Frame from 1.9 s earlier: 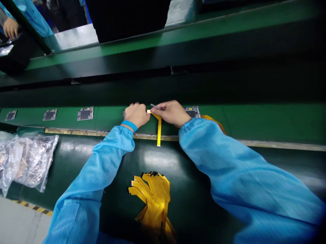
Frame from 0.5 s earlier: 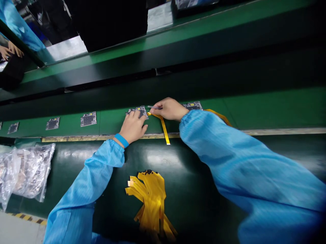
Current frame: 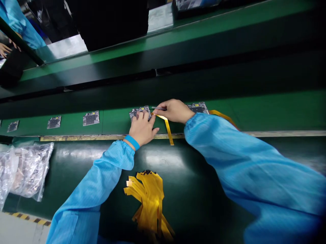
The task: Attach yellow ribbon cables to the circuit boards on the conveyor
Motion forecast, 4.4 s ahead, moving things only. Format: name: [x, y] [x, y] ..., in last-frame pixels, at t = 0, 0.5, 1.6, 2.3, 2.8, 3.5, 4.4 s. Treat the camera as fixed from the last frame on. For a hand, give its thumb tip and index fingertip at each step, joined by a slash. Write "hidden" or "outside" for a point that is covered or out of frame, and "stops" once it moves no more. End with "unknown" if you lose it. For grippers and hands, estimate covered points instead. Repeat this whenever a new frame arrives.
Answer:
yellow ribbon cable: [168, 127] [176, 129] [230, 122] stops
yellow ribbon cable: hidden hidden hidden [122, 171] [137, 134] [138, 128] [147, 127]
dark metal tweezers: [159, 108] [165, 109] [145, 173] [145, 150] [143, 116] [137, 112] [144, 111]
left hand: [158, 128]/[153, 114] [164, 128]/[158, 114] [131, 149]/[132, 147] [135, 152]/[136, 155] [121, 118]/[121, 118] [122, 122]/[122, 124] [130, 125]/[130, 124]
right hand: [154, 111]/[154, 113] [156, 112]/[156, 113] [142, 176]/[143, 178] [135, 153]/[138, 153] [133, 120]/[136, 120] [131, 115]/[132, 116] [136, 116]/[140, 116]

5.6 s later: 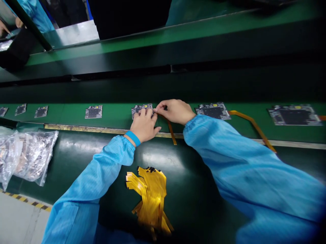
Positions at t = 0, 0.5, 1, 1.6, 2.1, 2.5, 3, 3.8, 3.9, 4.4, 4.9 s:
yellow ribbon cable: hidden hidden hidden [136, 168] [132, 135] [136, 127] [136, 126] [144, 126] [145, 126] [151, 128] [156, 128]
dark metal tweezers: [162, 108] [170, 110] [148, 165] [148, 157] [137, 119] [137, 111] [135, 110] [140, 109] [141, 109] [145, 111] [152, 110]
left hand: [160, 127]/[154, 114] [153, 126]/[155, 117] [131, 153]/[131, 152] [136, 158]/[136, 161] [116, 117]/[117, 118] [123, 114]/[122, 114] [120, 115]/[122, 117] [135, 126]/[134, 115] [137, 127]/[135, 115] [144, 127]/[138, 117] [139, 129]/[139, 123]
right hand: [154, 110]/[155, 111] [160, 111]/[163, 112] [145, 169]/[146, 167] [136, 160]/[143, 162] [127, 121]/[130, 123] [130, 114]/[131, 115] [130, 112]/[131, 113] [134, 113]/[135, 113] [136, 113]/[136, 113] [138, 112]/[139, 113] [143, 114]/[147, 115]

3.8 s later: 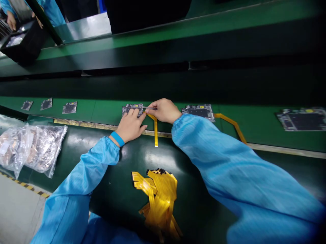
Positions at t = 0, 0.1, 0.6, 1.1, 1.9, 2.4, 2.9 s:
yellow ribbon cable: [155, 125] [156, 126] [163, 128] [169, 128] [166, 132] stops
yellow ribbon cable: hidden hidden hidden hidden hidden [159, 196] [157, 177]
dark metal tweezers: [151, 108] [152, 108] [156, 110] [164, 109] [150, 177] [156, 179] [163, 162]
left hand: [145, 125]/[145, 113] [147, 126]/[146, 113] [155, 126]/[149, 116] [150, 128]/[149, 122] [147, 143]/[147, 145] [147, 143]/[147, 146] [144, 143]/[146, 146]
right hand: [145, 111]/[145, 112] [146, 111]/[146, 112] [149, 111]/[149, 112] [154, 113]/[157, 114] [145, 188]/[151, 179] [149, 178]/[158, 184] [149, 163]/[166, 171]

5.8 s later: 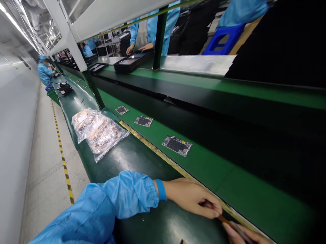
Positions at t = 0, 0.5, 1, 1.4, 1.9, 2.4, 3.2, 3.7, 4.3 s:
yellow ribbon cable: [226, 222] [225, 222] outside outside [257, 215] [257, 211] [273, 223] [285, 231] [288, 234]
dark metal tweezers: hidden hidden [246, 235] [252, 225] [249, 184] [243, 177] [254, 179] [257, 183] [264, 187]
left hand: [214, 214]/[216, 216] [213, 215]/[216, 215] [211, 209]/[214, 211] [195, 160]/[194, 163] [204, 159]/[204, 159] [202, 164]/[207, 169] [208, 174]/[217, 177] [218, 192]/[225, 182] [233, 204]/[241, 189]

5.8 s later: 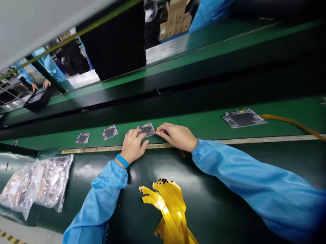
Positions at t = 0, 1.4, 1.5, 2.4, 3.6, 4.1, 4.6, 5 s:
yellow ribbon cable: [182, 152] [241, 131] stops
yellow ribbon cable: hidden [151, 173] [151, 168] [147, 143] [154, 144] [157, 143] [162, 142] [167, 143]
dark metal tweezers: [162, 131] [157, 160] [156, 153] [145, 129] [151, 130] [154, 128] [158, 127] [162, 127]
left hand: [146, 141]/[146, 135] [125, 130]/[124, 127] [125, 130]/[125, 126] [131, 133]/[130, 129] [135, 142]/[139, 137] [139, 143]/[142, 138] [142, 144]/[145, 139] [144, 144]/[148, 139]
right hand: [157, 132]/[157, 134] [144, 164]/[146, 164] [143, 157]/[147, 159] [140, 131]/[140, 133] [146, 132]/[147, 133] [149, 131]/[150, 132] [154, 131]/[154, 132] [156, 131]/[157, 132]

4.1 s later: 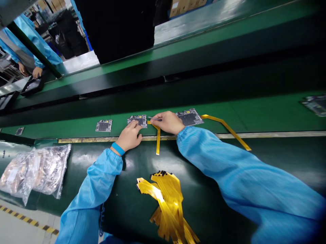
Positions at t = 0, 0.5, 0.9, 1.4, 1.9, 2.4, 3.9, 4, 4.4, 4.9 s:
yellow ribbon cable: [158, 134] [163, 134] [169, 134] [175, 134] [180, 133] [185, 134] [199, 137] stops
yellow ribbon cable: hidden hidden hidden hidden hidden hidden hidden hidden [161, 202] [165, 189]
dark metal tweezers: [155, 119] [160, 118] [163, 118] [168, 117] [172, 116] [178, 117] [146, 181] [144, 182] [146, 181] [156, 169]
left hand: [139, 134]/[143, 129] [142, 135]/[145, 130] [144, 135]/[148, 130] [150, 135]/[154, 129] [169, 137]/[163, 126] [178, 135]/[169, 122] [143, 139]/[142, 136] [141, 137]/[140, 133] [138, 130]/[143, 121] [135, 129]/[142, 121]
right hand: [150, 121]/[151, 122] [155, 121]/[155, 122] [157, 121]/[158, 122] [159, 121]/[161, 122] [165, 120]/[165, 122] [170, 119]/[171, 121] [144, 187]/[144, 182] [144, 187]/[144, 184] [141, 184]/[146, 185] [147, 169]/[150, 174]

